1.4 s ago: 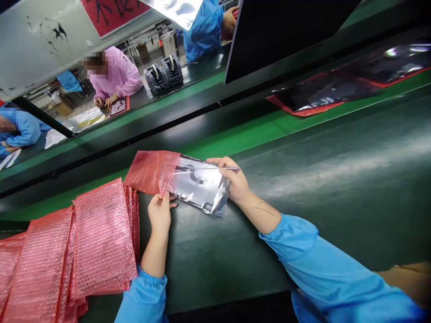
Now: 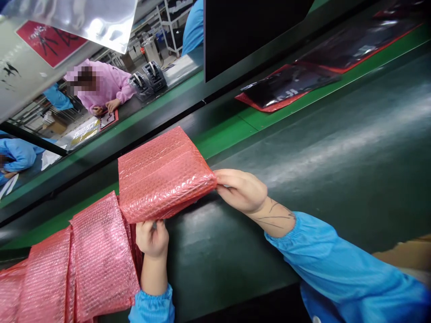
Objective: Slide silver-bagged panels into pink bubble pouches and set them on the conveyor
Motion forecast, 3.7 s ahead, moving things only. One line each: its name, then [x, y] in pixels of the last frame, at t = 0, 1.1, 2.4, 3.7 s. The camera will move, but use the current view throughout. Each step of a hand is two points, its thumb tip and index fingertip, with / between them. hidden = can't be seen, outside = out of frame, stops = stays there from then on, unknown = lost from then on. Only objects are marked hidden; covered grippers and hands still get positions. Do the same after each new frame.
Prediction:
pink bubble pouch: [165, 175] [178, 167] [176, 169] [108, 255]
left hand: [159, 220]/[154, 220] [167, 199]/[166, 201] [170, 200]/[165, 203] [182, 209]/[183, 203]
right hand: [213, 184]/[208, 182] [203, 181]/[206, 179] [198, 187]/[204, 179] [118, 274]/[126, 247]

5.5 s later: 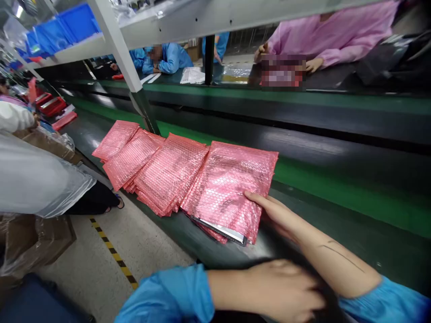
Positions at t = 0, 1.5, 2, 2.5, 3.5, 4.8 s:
pink bubble pouch: [232, 190] [171, 174] [156, 165] [152, 159] [155, 156] [172, 156]
row of stacked pink bubble pouches: [165, 175] [138, 160] [124, 149] [123, 145] [133, 149] [213, 169]
right hand: [241, 194]/[237, 195] [175, 173]/[176, 173] [158, 165]/[161, 164] [153, 157]/[156, 159] [324, 245]/[303, 232] [417, 213]/[421, 209]

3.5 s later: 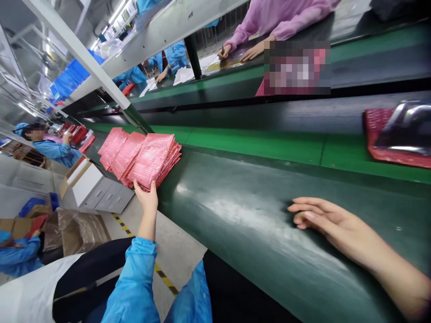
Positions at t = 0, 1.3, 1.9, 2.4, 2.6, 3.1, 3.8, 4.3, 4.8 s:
pink bubble pouch: [152, 159] [169, 156] stops
row of stacked pink bubble pouches: [131, 157] [180, 160] stops
silver-bagged panel: [407, 128] [407, 128] [344, 130] outside outside [337, 189] [356, 185] [309, 190] [311, 192]
pink bubble pouch: [394, 144] [394, 144] [308, 144] [283, 146] [260, 136] [283, 134] [282, 145] [373, 112] [396, 82]
left hand: [153, 183]/[134, 180] [237, 183]/[236, 173] [289, 167]/[297, 164] [299, 179]/[296, 178] [260, 159]/[261, 162] [263, 164]/[270, 160] [293, 172]/[281, 179] [292, 168]/[276, 162] [285, 170]/[277, 171]
right hand: [305, 212]/[295, 205] [426, 163]/outside [394, 136]/[392, 144] outside outside outside outside [424, 190]/outside [422, 194]/[416, 195]

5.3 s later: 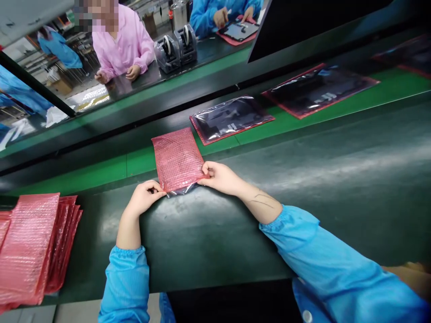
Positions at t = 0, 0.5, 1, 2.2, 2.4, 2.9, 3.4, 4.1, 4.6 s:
silver-bagged panel: [182, 187] [171, 209] hidden hidden hidden hidden hidden hidden hidden
pink bubble pouch: [178, 159] [172, 178] [109, 228] [92, 234] stops
silver-bagged panel: [231, 118] [231, 118] [231, 118] [178, 135] [169, 167] [204, 156] [217, 159] [207, 175] [198, 188]
pink bubble pouch: [233, 131] [233, 131] [233, 131] [179, 153] [156, 178] [164, 171] [127, 170] [121, 181] [118, 185]
left hand: [166, 194]/[160, 195] [155, 183]/[146, 173] [88, 242]/[82, 230] [156, 180]/[153, 172] [164, 187]/[162, 187] [163, 188]/[164, 190] [108, 186]/[106, 187] [159, 183]/[153, 177] [134, 182]/[140, 184]
right hand: [199, 183]/[207, 175] [187, 210]/[194, 203] [189, 206]/[191, 205] [199, 135]/[203, 140] [188, 166]/[186, 173] [229, 147]/[229, 149] [248, 150]/[249, 140] [240, 155]/[237, 146] [232, 160]/[228, 151]

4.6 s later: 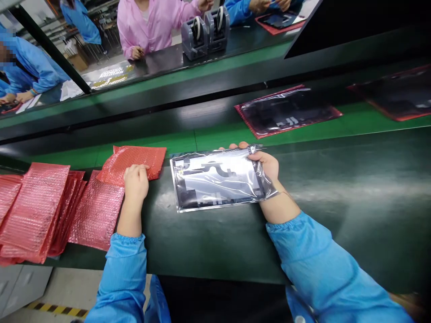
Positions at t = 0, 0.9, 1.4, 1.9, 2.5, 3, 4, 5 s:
silver-bagged panel: [219, 178] [204, 187] [216, 173] [196, 180] [204, 186] [198, 182] hidden hidden
pink bubble pouch: [133, 163] [153, 150] [161, 158] [165, 139] [185, 139] [193, 153] [103, 204] [100, 209]
silver-bagged panel: [288, 110] [288, 110] [288, 110] [288, 110] [288, 110] [288, 110] [288, 110] [207, 123]
pink bubble pouch: [288, 124] [288, 124] [288, 124] [288, 124] [288, 124] [288, 124] [288, 124] [204, 137]
left hand: [143, 166]/[148, 169] [160, 173]/[165, 169] [176, 178]/[170, 185] [159, 179]/[148, 187] [174, 187]/[169, 190] [178, 186]/[172, 188] [79, 214]/[75, 198] [174, 172]/[177, 170]
right hand: [250, 159]/[247, 149] [227, 167]/[224, 158] [239, 164]/[244, 158] [210, 174]/[223, 162] [227, 174]/[227, 176] [218, 180]/[221, 171] [196, 196]/[200, 194] [227, 114]/[245, 110]

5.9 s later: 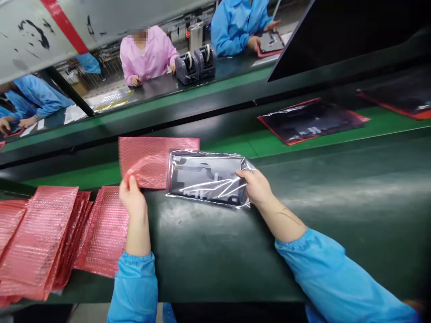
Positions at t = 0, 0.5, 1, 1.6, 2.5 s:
silver-bagged panel: [209, 178] [229, 178] [218, 207] [230, 187] [225, 195]
pink bubble pouch: [152, 161] [161, 165] [172, 162] [185, 165] [193, 109]
left hand: [134, 177]/[135, 177] [162, 185]/[164, 184] [163, 184]/[165, 183] [182, 192]/[178, 202] [168, 199]/[163, 205]
right hand: [234, 172]/[227, 171] [254, 173]/[257, 165] [234, 189]/[232, 179] [250, 178]/[256, 173] [235, 186]/[235, 186]

